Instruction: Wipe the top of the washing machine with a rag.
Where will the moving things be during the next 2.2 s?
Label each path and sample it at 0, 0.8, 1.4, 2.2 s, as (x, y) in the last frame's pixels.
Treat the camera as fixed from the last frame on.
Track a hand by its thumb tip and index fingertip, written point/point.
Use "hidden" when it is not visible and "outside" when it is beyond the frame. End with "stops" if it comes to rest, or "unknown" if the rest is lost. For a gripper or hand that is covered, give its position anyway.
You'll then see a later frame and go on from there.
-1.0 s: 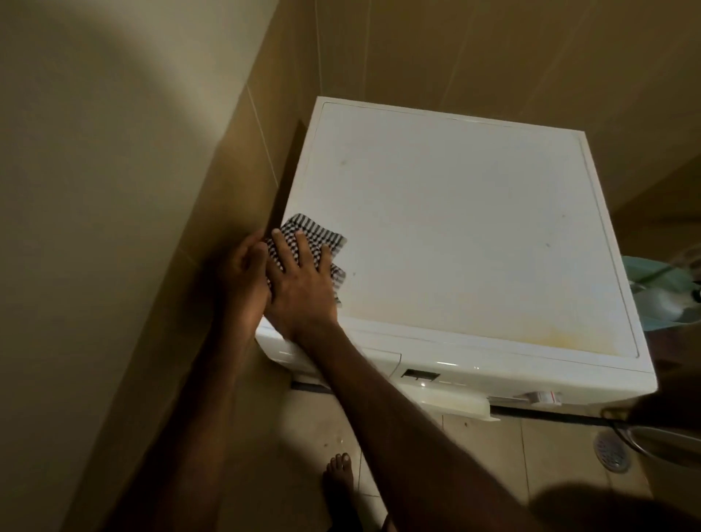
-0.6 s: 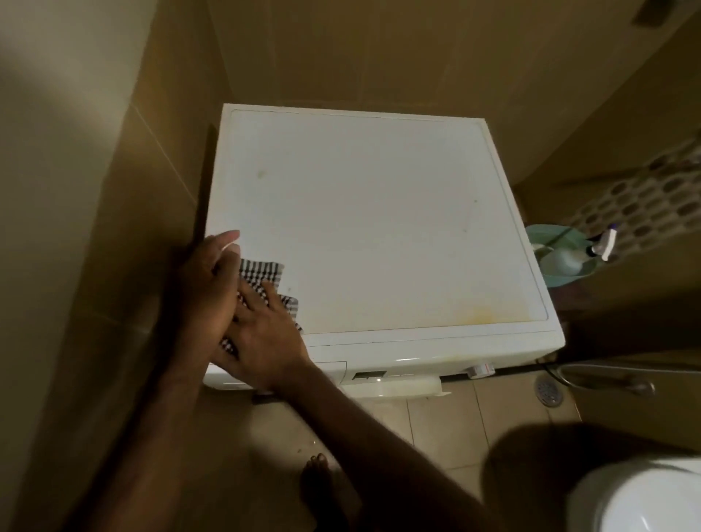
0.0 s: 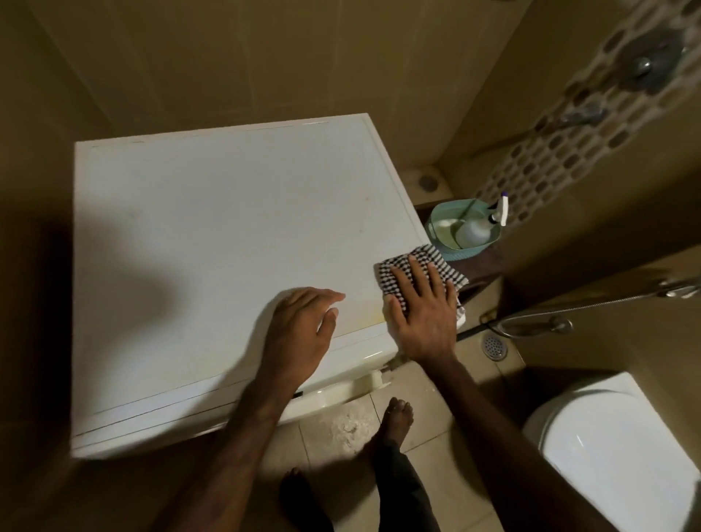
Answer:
black and white checkered rag: (422, 280) (479, 252) (476, 234) (454, 231)
left hand: (334, 308)/(342, 297) (484, 237)/(475, 234) (465, 217)/(463, 210) (441, 221)/(437, 215)
right hand: (395, 295)/(401, 266) (476, 255)/(485, 228) (497, 230)/(493, 227) (470, 231)/(469, 214)

